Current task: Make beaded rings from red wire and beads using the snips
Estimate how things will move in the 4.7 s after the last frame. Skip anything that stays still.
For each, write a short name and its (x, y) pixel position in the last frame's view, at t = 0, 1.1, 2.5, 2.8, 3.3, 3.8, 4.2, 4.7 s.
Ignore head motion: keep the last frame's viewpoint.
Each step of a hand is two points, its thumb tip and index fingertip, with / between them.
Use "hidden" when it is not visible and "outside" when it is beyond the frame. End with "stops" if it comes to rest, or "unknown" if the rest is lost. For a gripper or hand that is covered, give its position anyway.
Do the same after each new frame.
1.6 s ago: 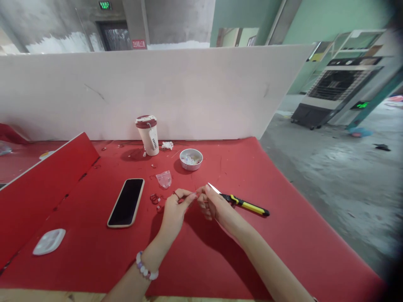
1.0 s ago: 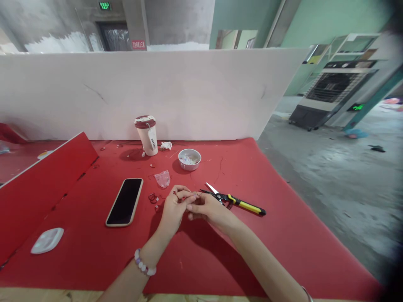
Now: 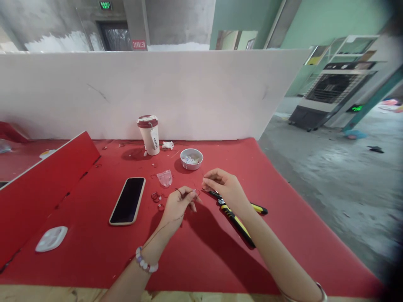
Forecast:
red wire with beads: (198, 192) (191, 191) (202, 199) (206, 203) (206, 201) (205, 202) (195, 196) (193, 192)
left hand: (197, 192)/(195, 198) (189, 191)/(190, 191) (198, 198)/(199, 204) (199, 209)/(205, 216) (203, 201)/(201, 207) (202, 202)/(201, 205) (191, 194)/(194, 201) (189, 191)/(190, 196)
right hand: (203, 179)/(207, 179) (185, 203)/(186, 192) (205, 196)/(198, 190) (211, 205)/(204, 203) (206, 200)/(214, 202) (205, 191)/(198, 192) (198, 196)/(189, 195) (197, 192)/(196, 198)

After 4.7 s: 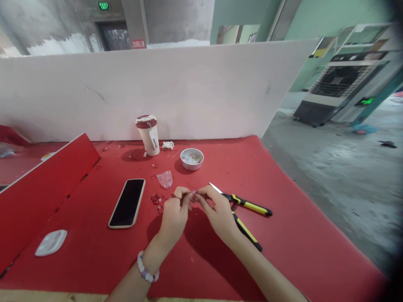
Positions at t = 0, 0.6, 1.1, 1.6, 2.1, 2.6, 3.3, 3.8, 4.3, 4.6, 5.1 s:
red wire with beads: (194, 195) (194, 193) (192, 194) (200, 192) (197, 192) (191, 198) (193, 201) (190, 190) (187, 191) (185, 194) (193, 194)
left hand: (189, 193)/(191, 198) (192, 196)/(197, 185) (195, 194)/(188, 185) (195, 194)/(195, 188) (193, 197)/(198, 189) (189, 197)/(192, 185) (192, 200)/(199, 190) (185, 189)/(187, 184) (183, 188)/(185, 193) (182, 187)/(185, 192) (188, 192)/(190, 201)
right hand: (197, 194)/(197, 201) (201, 196)/(195, 202) (201, 197)/(192, 200) (207, 191)/(200, 193) (200, 190)/(196, 194) (189, 196)/(186, 193) (193, 202)/(187, 199) (196, 198)/(193, 200) (193, 198)/(189, 203) (192, 206)/(187, 210) (196, 189)/(195, 196)

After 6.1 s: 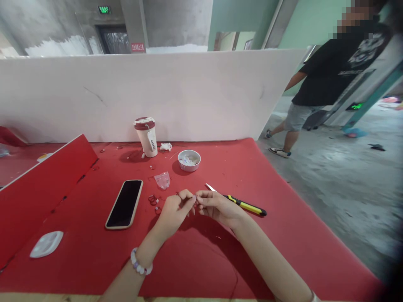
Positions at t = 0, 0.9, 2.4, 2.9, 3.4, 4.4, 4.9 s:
red wire with beads: (196, 198) (190, 192) (189, 191) (189, 195) (191, 186) (196, 146) (197, 147)
left hand: (194, 198)/(194, 207) (191, 193)/(189, 201) (187, 191)/(186, 202) (189, 192)/(187, 203) (190, 187)/(192, 185) (190, 143)/(195, 141) (197, 143)/(197, 157)
right hand: (197, 201)/(197, 201) (194, 196)/(191, 192) (194, 198)/(195, 194) (194, 195)/(197, 202) (196, 193)/(192, 197) (204, 149)/(202, 154) (202, 146)/(204, 152)

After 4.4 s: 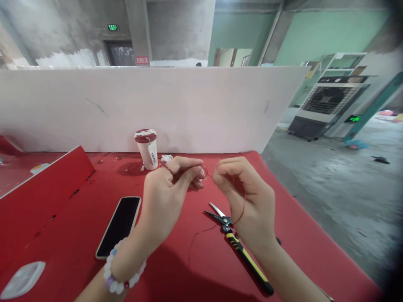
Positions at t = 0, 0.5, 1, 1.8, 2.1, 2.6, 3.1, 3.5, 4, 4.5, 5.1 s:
red wire with beads: (205, 171) (206, 172) (205, 180) (210, 173) (205, 172) (207, 174) (208, 177) (207, 176) (205, 175) (206, 178) (212, 183)
left hand: (198, 167)/(203, 165) (206, 167)/(206, 184) (202, 175)/(200, 197) (203, 168)/(207, 162) (199, 168)/(204, 163) (197, 175)/(207, 181) (202, 174)/(205, 195) (200, 172)/(202, 191) (203, 175)/(202, 201) (203, 180)/(203, 205) (206, 181)/(204, 204)
right hand: (214, 176)/(213, 182) (213, 172)/(215, 180) (219, 185)/(214, 196) (224, 172)/(226, 183) (212, 181)/(213, 181) (213, 180)/(208, 179) (214, 174)/(212, 185) (210, 178)/(210, 175) (213, 176)/(206, 179) (223, 189)/(207, 195) (221, 175)/(221, 182)

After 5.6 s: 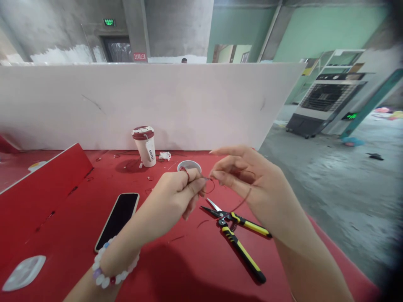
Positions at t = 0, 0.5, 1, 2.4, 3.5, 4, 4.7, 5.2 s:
red wire with beads: (209, 180) (200, 177) (198, 177) (191, 165) (182, 163) (183, 168) (189, 167) (191, 173)
left hand: (204, 178)/(202, 198) (200, 167)/(195, 189) (197, 170)/(192, 196) (168, 162)/(173, 166) (181, 158)/(182, 166) (179, 161)/(177, 175) (187, 164)/(191, 169) (187, 169)/(199, 172)
right hand: (214, 174)/(211, 164) (207, 180)/(202, 189) (207, 180)/(195, 190) (212, 166)/(211, 172) (200, 176)/(187, 163) (208, 178)/(190, 179) (197, 179)/(189, 182) (197, 180)/(199, 194)

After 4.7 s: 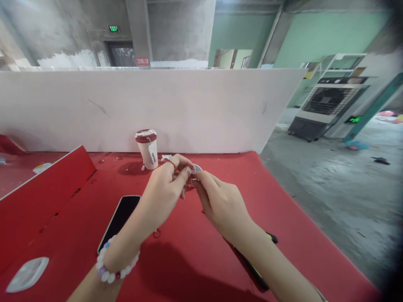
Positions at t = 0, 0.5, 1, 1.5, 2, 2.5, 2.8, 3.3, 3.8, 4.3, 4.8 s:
red wire with beads: (193, 171) (194, 177) (198, 171) (197, 171) (197, 178) (200, 176) (197, 178) (193, 173) (193, 151) (187, 141) (200, 166)
left hand: (190, 167)/(195, 172) (190, 173)/(202, 176) (199, 166)/(193, 183) (195, 167)/(193, 189) (181, 175)/(187, 184) (198, 171)/(201, 171) (197, 171)/(196, 178) (191, 165)/(188, 173) (180, 155)/(178, 158) (187, 168)/(182, 176) (206, 185)/(204, 192)
right hand: (200, 183)/(192, 186) (201, 184)/(203, 198) (202, 175)/(204, 191) (199, 178)/(204, 196) (204, 183)/(203, 195) (203, 177)/(209, 193) (203, 180)/(200, 190) (200, 178)/(200, 184) (211, 160)/(212, 183) (209, 127)/(198, 158) (223, 145)/(202, 159)

